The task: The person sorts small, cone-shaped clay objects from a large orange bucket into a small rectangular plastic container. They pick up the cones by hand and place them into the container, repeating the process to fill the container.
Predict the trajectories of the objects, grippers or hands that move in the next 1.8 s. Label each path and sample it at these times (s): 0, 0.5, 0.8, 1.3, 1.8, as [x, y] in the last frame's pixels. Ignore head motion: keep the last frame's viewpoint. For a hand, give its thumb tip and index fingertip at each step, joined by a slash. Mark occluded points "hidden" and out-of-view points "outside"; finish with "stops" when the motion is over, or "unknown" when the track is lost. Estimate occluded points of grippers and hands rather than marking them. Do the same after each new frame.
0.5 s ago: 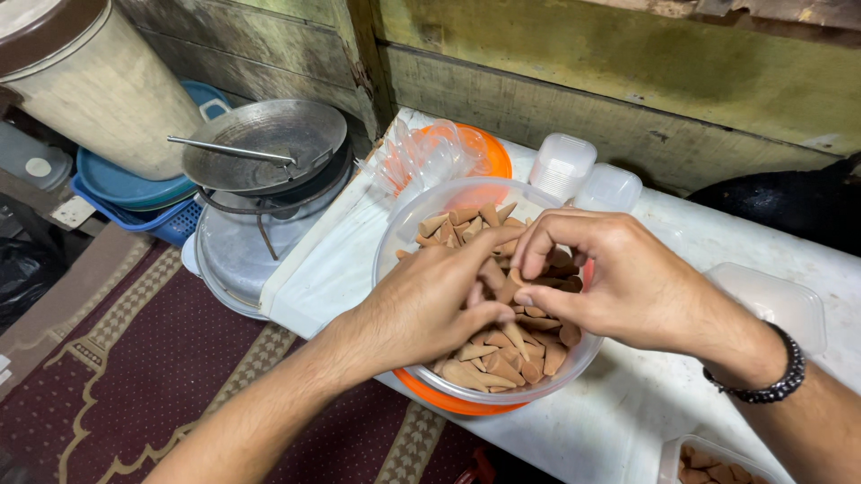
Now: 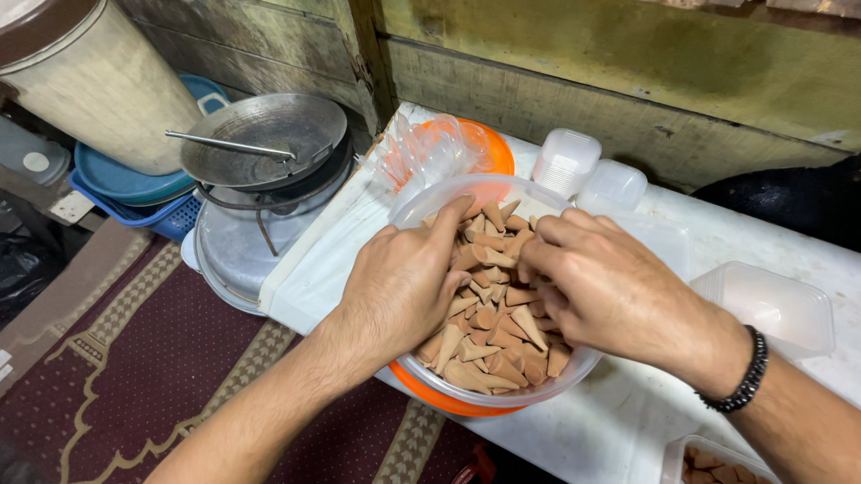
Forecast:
small brown clay cone: hidden hidden hidden [524, 314] [627, 321]
left hand: [461, 277]/[463, 203] [459, 279]/[466, 200] [458, 280]/[468, 200] [458, 280]/[467, 199] [534, 321]/[562, 238]
right hand: [549, 291]/[529, 281] [523, 330]/[523, 333] [526, 328]/[525, 320] [531, 321]/[549, 326] [639, 352]/[611, 300]

